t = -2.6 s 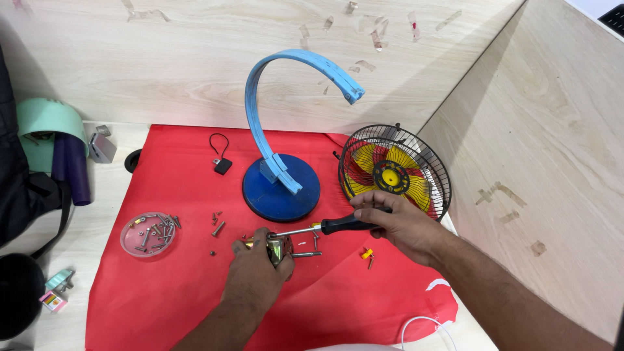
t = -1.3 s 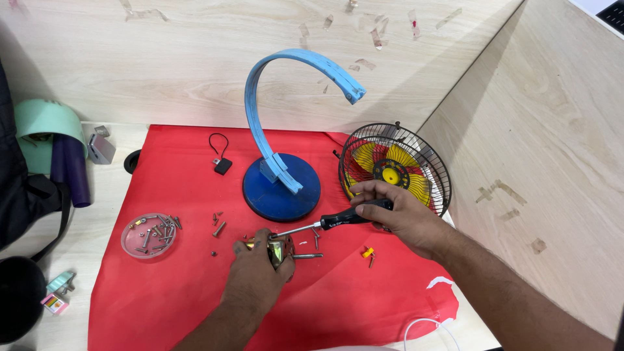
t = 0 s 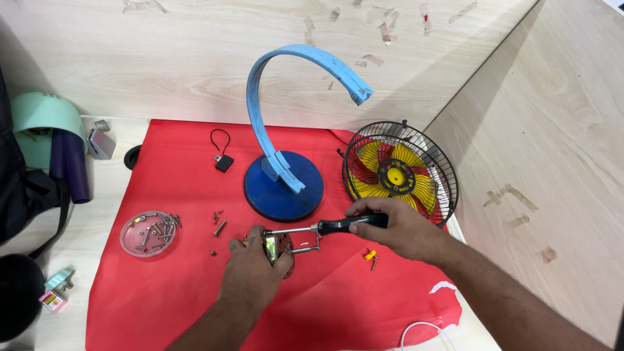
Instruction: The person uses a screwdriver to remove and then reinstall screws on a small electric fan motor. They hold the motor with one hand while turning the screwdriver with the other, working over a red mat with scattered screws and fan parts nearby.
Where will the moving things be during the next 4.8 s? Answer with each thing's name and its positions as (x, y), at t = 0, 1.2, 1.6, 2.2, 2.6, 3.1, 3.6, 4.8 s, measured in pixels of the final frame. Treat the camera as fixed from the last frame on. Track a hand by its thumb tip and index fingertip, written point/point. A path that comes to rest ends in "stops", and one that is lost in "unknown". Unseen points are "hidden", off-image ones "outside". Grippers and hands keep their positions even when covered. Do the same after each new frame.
left hand: (288, 258)/(259, 233) (288, 259)/(265, 232) (290, 260)/(265, 233) (291, 260)/(265, 232) (291, 261)/(269, 235) (289, 262)/(265, 234) (290, 262)/(266, 234) (294, 258)/(273, 230)
right hand: (353, 230)/(350, 220) (361, 217)/(359, 232) (357, 219)/(356, 228) (359, 246)/(351, 221) (358, 229)/(354, 213) (361, 220)/(352, 209) (364, 208)/(362, 233) (367, 227)/(363, 216)

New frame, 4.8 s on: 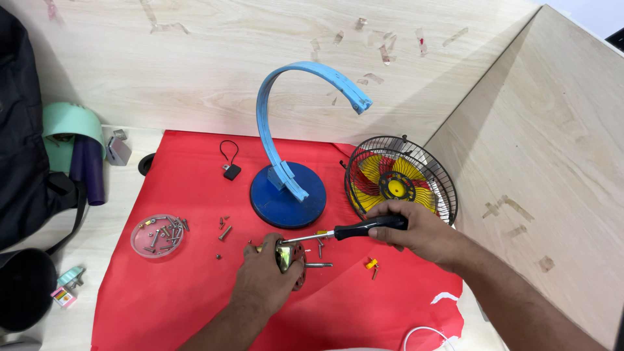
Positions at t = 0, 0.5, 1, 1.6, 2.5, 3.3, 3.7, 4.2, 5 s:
black-handled screwdriver: (344, 232) (345, 214) (344, 216) (330, 237) (335, 237) (336, 235) (335, 232) (335, 235) (347, 235)
small metal fan motor: (288, 258) (285, 234) (284, 236) (276, 265) (282, 263) (283, 263) (283, 262) (283, 262) (289, 264)
left hand: (299, 265)/(279, 238) (300, 237)/(275, 211) (298, 239)/(272, 212) (290, 268)/(265, 246) (296, 267)/(272, 251) (297, 266)/(274, 251) (296, 265)/(272, 250) (296, 266)/(273, 253) (302, 277)/(275, 243)
right hand: (370, 234)/(367, 224) (380, 219)/(375, 206) (375, 210)/(367, 202) (356, 239)/(353, 229) (359, 230)/(360, 230) (367, 217)/(363, 222) (366, 216)/(359, 209) (367, 209)/(371, 232) (376, 222)/(370, 220)

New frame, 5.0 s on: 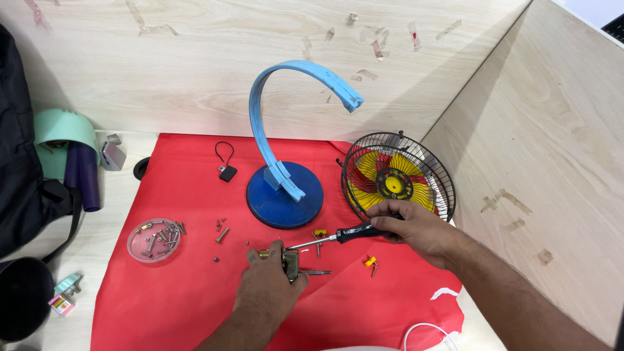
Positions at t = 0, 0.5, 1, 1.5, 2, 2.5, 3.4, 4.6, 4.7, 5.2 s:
black-handled screwdriver: (345, 234) (336, 232) (337, 237) (334, 239) (328, 236) (318, 208) (317, 209) (317, 223) (318, 231) (324, 234)
small metal fan motor: (288, 264) (284, 261) (282, 261) (279, 261) (272, 265) (259, 228) (256, 230) (260, 243) (259, 249) (270, 263)
left hand: (301, 277)/(273, 243) (295, 275)/(272, 246) (296, 273)/(267, 242) (293, 273)/(266, 246) (285, 275)/(260, 245) (269, 236)/(246, 205) (269, 238)/(225, 197) (271, 251)/(243, 217) (271, 257)/(243, 224) (281, 273)/(254, 242)
right hand: (374, 220)/(368, 218) (366, 213)/(361, 222) (370, 210)/(369, 234) (364, 232)/(359, 235) (357, 232)/(349, 219) (352, 215)/(345, 200) (354, 200)/(343, 188) (362, 194)/(343, 203) (361, 198)/(346, 226) (350, 225)/(348, 225)

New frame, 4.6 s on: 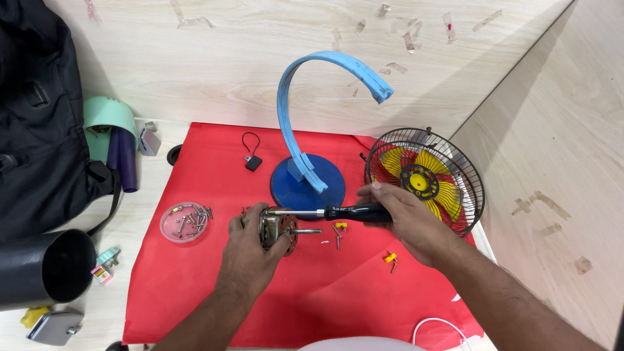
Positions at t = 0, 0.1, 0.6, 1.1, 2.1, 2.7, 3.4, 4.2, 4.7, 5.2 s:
black-handled screwdriver: (332, 214) (333, 221) (339, 226) (346, 223) (340, 223) (341, 228) (342, 231) (343, 230) (344, 232) (344, 236)
small metal fan motor: (276, 230) (276, 236) (285, 251) stops
left hand: (287, 239)/(261, 205) (287, 244)/(262, 211) (295, 261)/(271, 230) (302, 257)/(278, 233) (299, 252)/(278, 231) (298, 252)/(279, 234) (298, 259)/(282, 235) stops
right hand: (378, 186)/(359, 195) (377, 191)/(361, 219) (366, 218)/(363, 218) (370, 219)/(368, 211) (366, 223)/(361, 211) (372, 215)/(366, 207) (377, 211)/(367, 225) (372, 224)/(365, 226) (370, 233)/(367, 228) (372, 236)/(365, 230)

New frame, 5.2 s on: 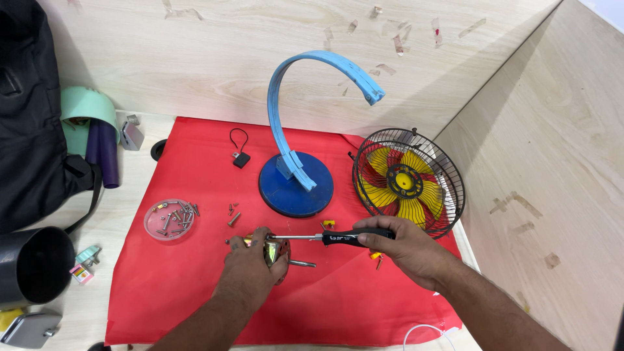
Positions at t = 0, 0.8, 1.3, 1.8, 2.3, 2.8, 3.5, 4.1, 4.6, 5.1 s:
right hand: (361, 238)/(354, 232) (361, 229)/(352, 236) (356, 245)/(351, 237) (361, 224)/(354, 200) (364, 220)/(366, 242) (368, 213)/(354, 225) (366, 220)/(365, 243) (357, 229)/(352, 217) (362, 219)/(358, 232) (368, 220)/(358, 223)

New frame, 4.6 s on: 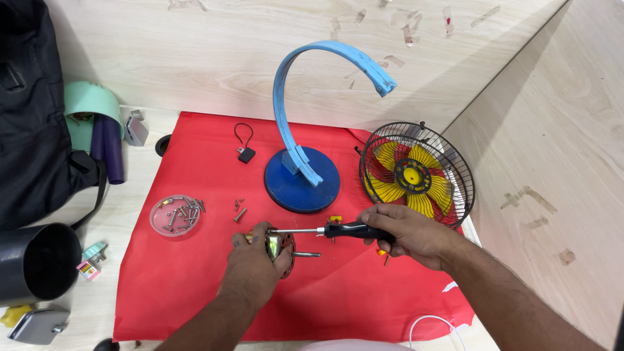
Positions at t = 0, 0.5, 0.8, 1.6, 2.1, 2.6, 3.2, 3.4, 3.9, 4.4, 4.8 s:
right hand: (367, 215)/(363, 227) (373, 216)/(363, 218) (376, 209)/(364, 214) (368, 215)/(360, 216) (370, 221)/(364, 222) (376, 219)/(365, 216) (368, 232)/(362, 225) (364, 206)/(354, 217) (365, 210)/(358, 228) (358, 239)/(352, 223) (356, 236)/(347, 226)

